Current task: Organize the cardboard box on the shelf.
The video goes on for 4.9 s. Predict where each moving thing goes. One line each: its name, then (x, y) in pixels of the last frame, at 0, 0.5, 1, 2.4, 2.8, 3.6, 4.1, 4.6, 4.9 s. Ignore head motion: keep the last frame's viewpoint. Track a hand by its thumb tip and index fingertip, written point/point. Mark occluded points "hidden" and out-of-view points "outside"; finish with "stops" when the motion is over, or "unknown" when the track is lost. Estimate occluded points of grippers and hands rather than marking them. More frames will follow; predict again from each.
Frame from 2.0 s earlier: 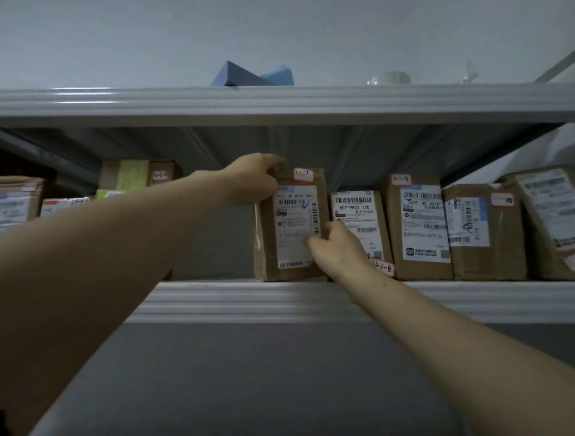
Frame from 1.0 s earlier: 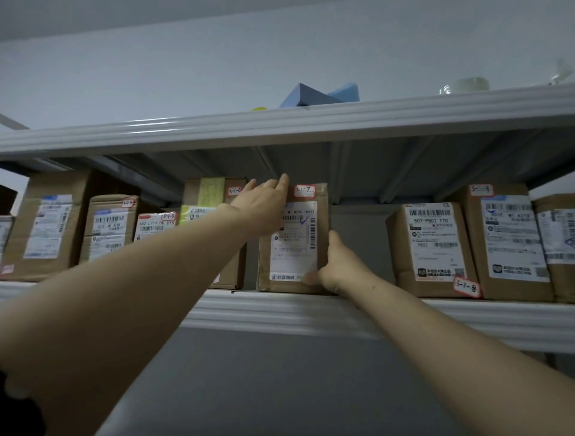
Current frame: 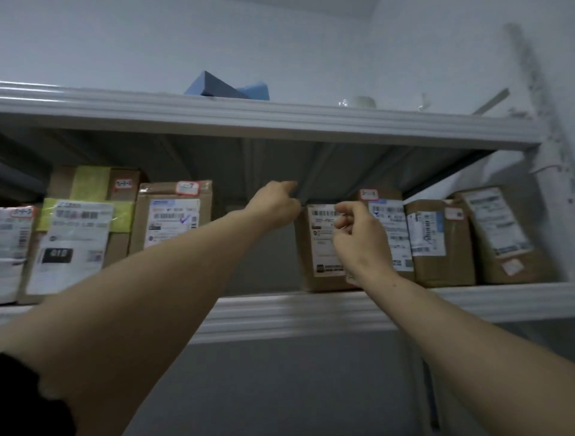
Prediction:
short brown box, tag 5-1-8: (325, 246) (318, 243) (267, 247) (247, 249) (253, 252) stops
tall brown box, tag 5-1-9: (388, 232) (388, 232) (388, 232) (388, 232) (388, 232) (374, 233) (324, 239) (311, 241) (307, 241)
left hand: (294, 201)/(294, 178) (298, 211)/(305, 200) (259, 216)/(267, 202) (224, 208)/(223, 175) (355, 195)/(358, 165) (365, 189)/(363, 177) (321, 201)/(323, 182) (300, 205)/(310, 183) (285, 202)/(283, 199)
right hand: (340, 230)/(334, 204) (349, 248)/(348, 241) (274, 271)/(284, 259) (257, 279)/(279, 251) (399, 238)/(384, 216) (391, 247)/(382, 238) (333, 269)/(327, 263) (322, 271)/(318, 265) (315, 275)/(312, 261)

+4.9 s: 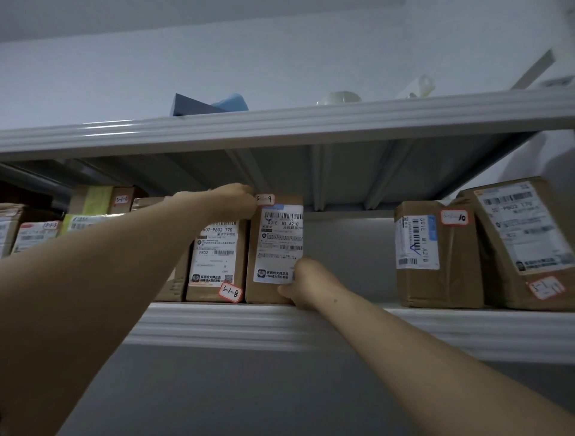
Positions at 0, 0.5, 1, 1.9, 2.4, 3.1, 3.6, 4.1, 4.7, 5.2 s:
tall brown box, tag 5-1-9: (276, 249) (277, 249) (296, 211) stops
small brown box with sideways label, tag 10: (439, 254) (439, 254) (439, 254) (421, 248) (362, 257) (338, 258) (358, 268) stops
worn brown box, tag 5-1-11: (521, 243) (521, 243) (521, 243) (521, 243) (521, 243) (521, 243) (513, 243) (447, 246) (402, 248) (398, 248)
left hand: (252, 210)/(257, 207) (235, 223)/(239, 227) (263, 179)/(268, 152) (402, 214)/(402, 201) (353, 226)/(351, 214) (326, 231)/(327, 227) (428, 195)/(430, 169) (419, 199)/(418, 195) (375, 203)/(369, 203) (352, 209)/(351, 214)
right hand: (280, 285)/(286, 270) (281, 288)/(289, 271) (297, 264)/(306, 257) (398, 261)/(452, 232) (366, 279)/(381, 261) (348, 284)/(356, 272) (534, 219)/(554, 181) (469, 274)/(468, 257) (419, 274)/(424, 268) (408, 278)/(417, 266)

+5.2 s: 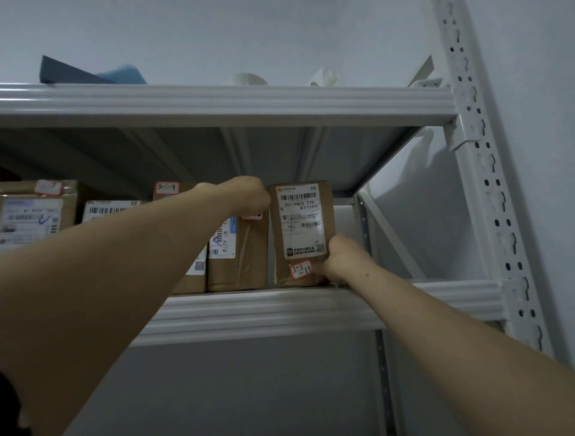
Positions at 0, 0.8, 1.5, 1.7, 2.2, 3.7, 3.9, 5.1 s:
left hand: (257, 195)/(258, 201) (263, 231)/(271, 210) outside unknown
right hand: (311, 261)/(321, 250) (313, 290)/(332, 246) outside outside outside outside outside outside

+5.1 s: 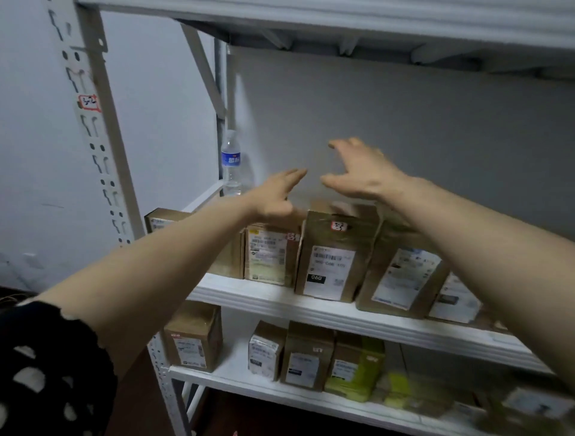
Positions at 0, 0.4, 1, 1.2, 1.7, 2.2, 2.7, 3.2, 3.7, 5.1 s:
brown box with blue-striped white label: (547, 294) (547, 294) (547, 294) (547, 294) (547, 294) (547, 294) (547, 297) (536, 291) (556, 280) (556, 280)
left hand: (309, 212)/(305, 167) (332, 231)/(352, 194) (329, 224)/(348, 193) (332, 224)/(348, 193) (359, 229)/(370, 176) (499, 257)/(511, 206) (489, 254)/(502, 217) (478, 251)/(493, 214) (549, 253)/(561, 197) outside
right hand: (319, 175)/(329, 140) (394, 254)/(401, 197) (387, 258)/(383, 199) (388, 257)/(383, 200) (394, 255)/(403, 187) (557, 279)/(556, 217) (545, 299)/(530, 237) (530, 290)/(520, 233) (568, 293)/(566, 221) outside

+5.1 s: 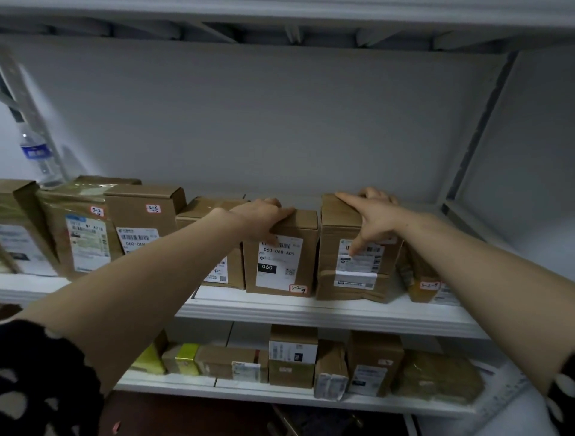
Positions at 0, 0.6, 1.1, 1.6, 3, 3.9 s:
low small brown box: (429, 277) (429, 277) (440, 269) (428, 269) hidden hidden
left hand: (279, 241)/(295, 204) (411, 248)/(423, 187) (370, 249)/(390, 196) (367, 243)/(384, 194) outside/(105, 398) outside
right hand: (345, 251)/(335, 188) (450, 232)/(438, 189) (431, 284)/(422, 252) (424, 284)/(410, 255) (129, 413)/(134, 385) (23, 353)/(28, 333)

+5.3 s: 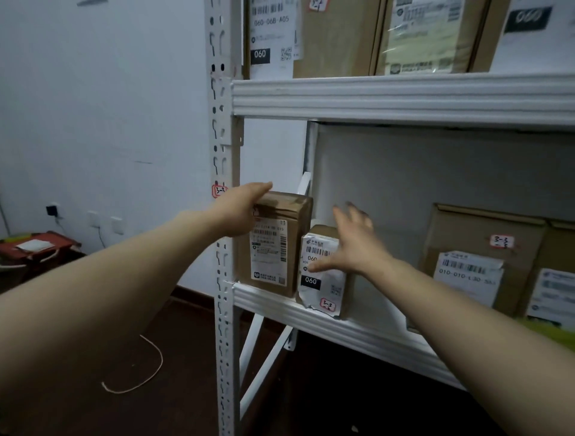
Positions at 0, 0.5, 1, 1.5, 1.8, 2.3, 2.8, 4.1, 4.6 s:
flat brown box with 010 label: (476, 270) (476, 270) (476, 270) (476, 270) (476, 270) (473, 275) (404, 265) (447, 286) (447, 286)
flat brown box with yellow tape: (550, 288) (550, 288) (550, 288) (550, 288) (550, 288) (550, 288) (550, 288) (546, 291) (467, 278)
left hand: (250, 212)/(271, 176) (258, 217)/(290, 195) (259, 217)/(290, 195) (260, 220)/(288, 196) (367, 211)/(382, 169) (473, 235)/(487, 201) (399, 226)/(418, 198) (574, 247)/outside (493, 233)/(510, 207)
right hand: (306, 269)/(331, 210) (322, 306)/(344, 273) (309, 305)/(349, 271) (310, 300)/(341, 276) (364, 293)/(387, 256) (477, 333)/(477, 304) (391, 319)/(435, 285) outside (479, 338)/(529, 302)

